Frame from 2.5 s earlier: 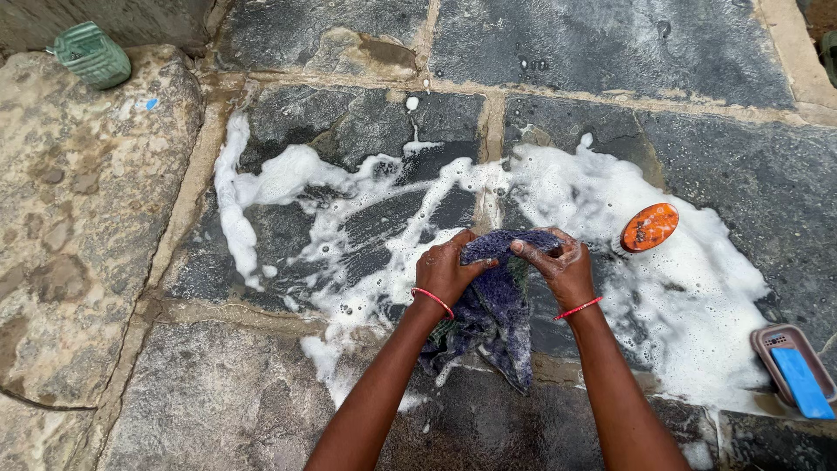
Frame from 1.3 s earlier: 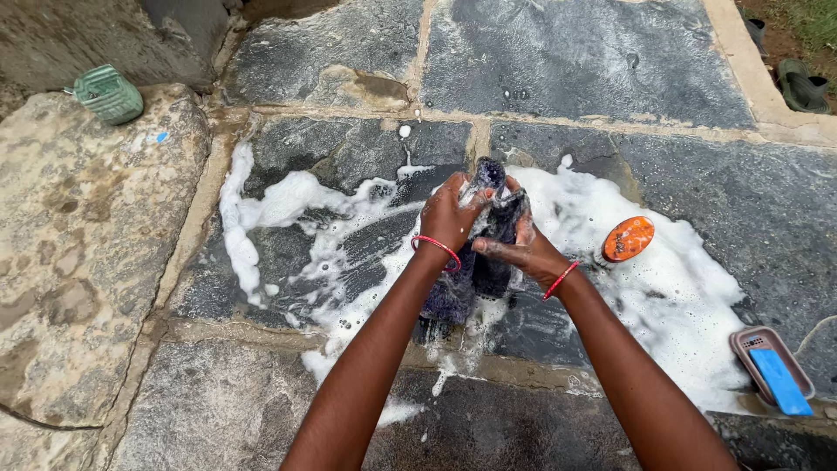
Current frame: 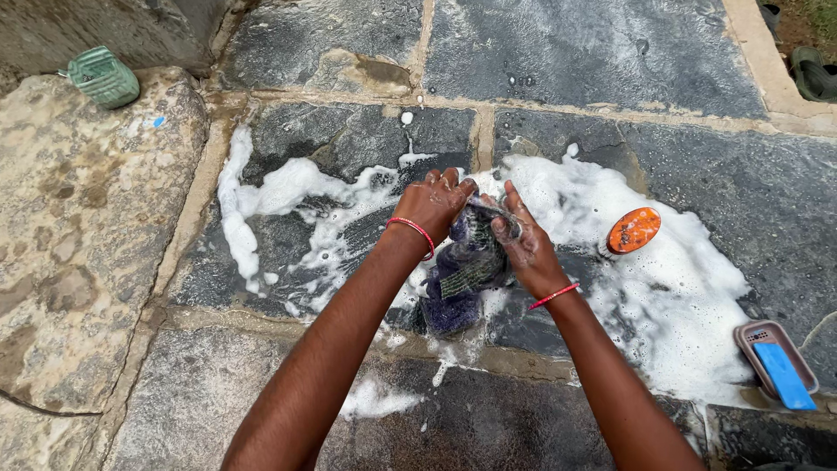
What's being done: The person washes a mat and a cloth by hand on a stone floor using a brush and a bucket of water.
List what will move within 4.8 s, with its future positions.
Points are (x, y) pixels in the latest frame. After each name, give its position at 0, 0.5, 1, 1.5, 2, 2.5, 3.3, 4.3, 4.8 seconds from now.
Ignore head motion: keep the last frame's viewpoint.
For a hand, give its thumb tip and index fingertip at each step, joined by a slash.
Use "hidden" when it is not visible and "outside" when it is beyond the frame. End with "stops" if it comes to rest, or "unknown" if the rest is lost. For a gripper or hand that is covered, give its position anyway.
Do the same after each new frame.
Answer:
purple mat with green border: (468, 259) (469, 275) (477, 271) (502, 313) (508, 298) (499, 292) (520, 281) (480, 250) (487, 243)
left hand: (448, 206)/(471, 181) (479, 222)/(517, 212) (504, 240)/(469, 183) (481, 235)/(511, 225) (454, 227)/(489, 194) (454, 246)/(459, 202) (503, 227)/(545, 221) (477, 280)/(459, 273) (486, 279)/(464, 284)
right hand: (492, 234)/(504, 190) (515, 224)/(498, 204) (467, 248)/(496, 215) (499, 291)/(485, 243) (490, 270)/(501, 240) (483, 246)/(485, 211) (511, 257)/(491, 268) (516, 224)/(498, 210) (513, 251)/(532, 246)

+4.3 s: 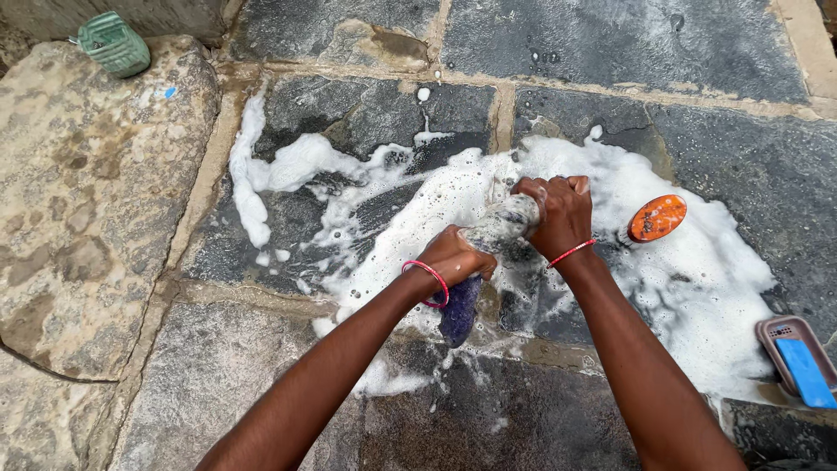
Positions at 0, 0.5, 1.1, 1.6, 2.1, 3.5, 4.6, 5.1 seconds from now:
purple mat with green border: (494, 235) (501, 228) (519, 269) (489, 259) (489, 251) (535, 292) (573, 112) (517, 283)
left hand: (490, 266)/(471, 258) (500, 265)/(476, 269) (441, 202)/(503, 233) (493, 212)/(449, 222) (487, 214)/(467, 214) (499, 198)/(486, 214) outside (417, 117)/(407, 99)
right hand: (534, 210)/(516, 194) (528, 238)/(548, 232) (540, 232)/(504, 232) (475, 283)/(514, 256) (470, 281)/(494, 249) (522, 263)/(533, 237) outside (633, 146)/(644, 121)

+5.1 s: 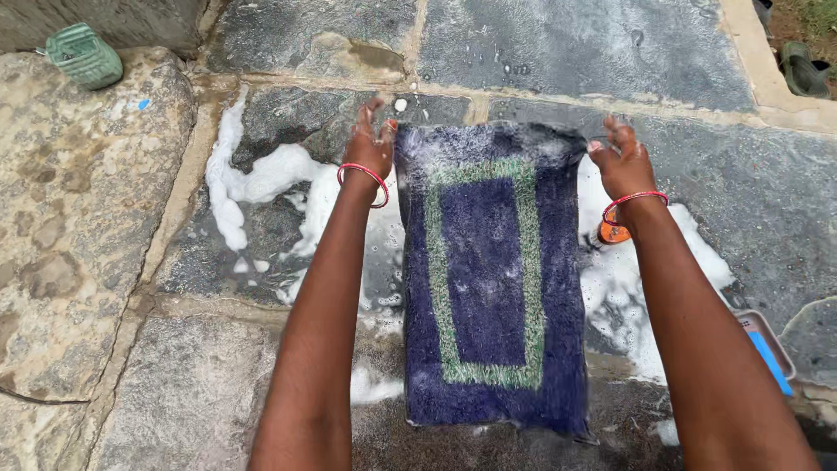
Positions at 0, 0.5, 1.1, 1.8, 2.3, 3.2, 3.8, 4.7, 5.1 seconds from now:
purple mat with green border: (492, 275) (480, 288) (479, 283) (485, 279) stops
orange scrub brush: (613, 229) (613, 229) (613, 229) (623, 219) (613, 243) (458, 297) (488, 306) (569, 228) (447, 259)
left hand: (394, 121)/(385, 105) (463, 297)/(457, 272) (512, 370)/(515, 309) (592, 395)/(584, 380) (489, 363)/(454, 313) (488, 372)/(456, 320) (487, 370)/(453, 315) (492, 372)/(455, 317) (487, 374)/(457, 324)
right hand: (591, 146)/(601, 124) (513, 305)/(521, 281) (593, 273)/(627, 249) (623, 245)/(626, 246) (594, 271)/(629, 247) (454, 335)/(442, 302) (482, 340)/(477, 308) (549, 248)/(557, 225) (442, 293)/(433, 269)

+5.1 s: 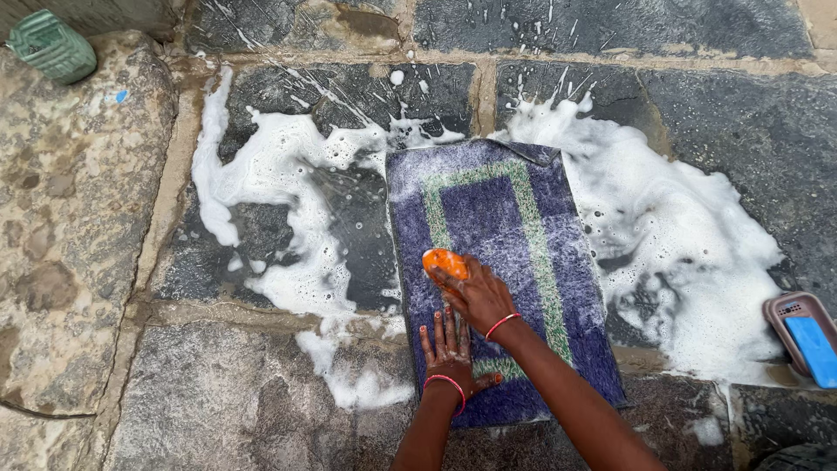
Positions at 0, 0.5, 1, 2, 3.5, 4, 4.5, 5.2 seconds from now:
purple mat with green border: (497, 279) (497, 279) (497, 279) (497, 279) (470, 215) (294, 273) (305, 284) (305, 284)
orange scrub brush: (447, 267) (425, 295) (524, 256) (699, 296) stops
left hand: (498, 378)/(463, 323) (501, 375)/(463, 313) (503, 380)/(460, 319) (502, 379)/(463, 319) (364, 198)/(333, 180) (200, 229)/(197, 245) (386, 292)/(367, 265) outside
right hand: (445, 296)/(434, 270) (422, 330)/(410, 301) (508, 278)/(514, 248) (564, 296)/(593, 275) (576, 207)/(593, 205) (326, 370)/(330, 364) (514, 311)/(496, 290) outside

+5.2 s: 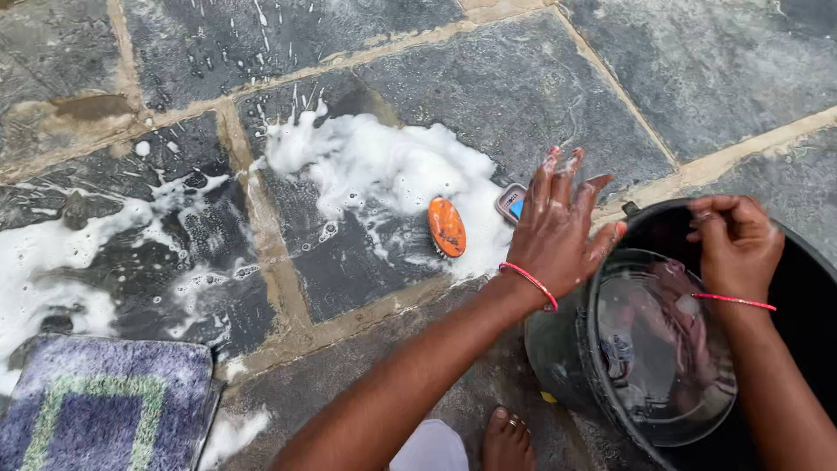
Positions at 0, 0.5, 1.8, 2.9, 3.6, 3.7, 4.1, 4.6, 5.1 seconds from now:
dusty pink cloth: (674, 327) hidden (667, 311) (724, 282) (666, 305) (644, 307) (630, 283) (768, 253) (792, 262)
left hand: (619, 231)/(605, 180) (629, 299)/(614, 273) (613, 275)/(601, 256) (689, 193)/(665, 235) (615, 301)/(607, 278) (621, 303)/(608, 277) (622, 297)/(589, 265) (733, 269)/(661, 236) (755, 245)/(669, 215)
right hand: (705, 212)/(694, 211) (607, 314)/(616, 275) (682, 272)/(687, 259) (798, 247)/(770, 244) (707, 295)/(707, 274) (652, 327)/(651, 270) (628, 300)/(635, 280) (815, 247)/(826, 231) outside/(828, 234)

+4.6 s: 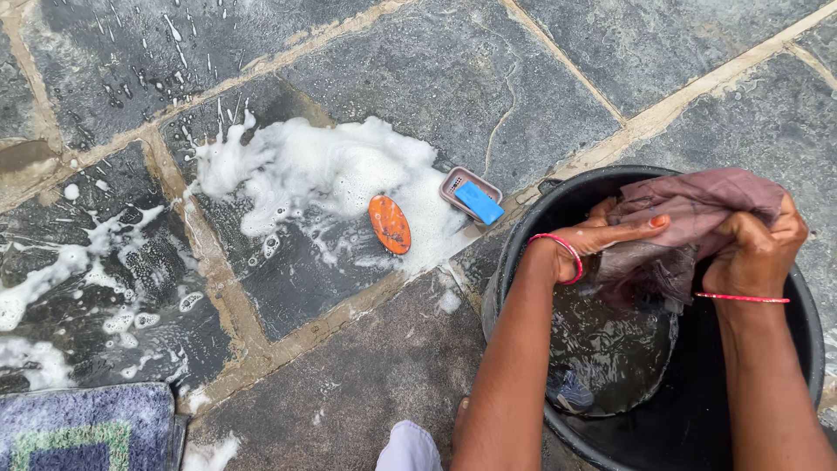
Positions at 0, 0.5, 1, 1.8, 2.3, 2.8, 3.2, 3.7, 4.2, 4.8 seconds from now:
dusty pink cloth: (680, 225) (701, 232) (662, 237) (658, 238) (611, 218) (248, 225) (236, 269) (246, 270) (224, 282) (224, 292)
left hand: (652, 242)/(595, 211) (664, 219)/(596, 191) (670, 232)/(626, 177) (668, 222)/(626, 185) (579, 214)/(527, 172) (231, 256)/(191, 228) (184, 324)/(173, 308) (255, 299)/(235, 272) (230, 298)/(229, 298) (278, 331)/(276, 333)
right hand: (721, 214)/(729, 198) (763, 215)/(736, 197) (662, 215)/(636, 212) (633, 229)/(604, 218) (616, 202)/(572, 188) (295, 190)/(298, 165) (305, 274)/(292, 250) (320, 301)/(308, 286) (283, 315)/(299, 253) (306, 341)/(267, 306)

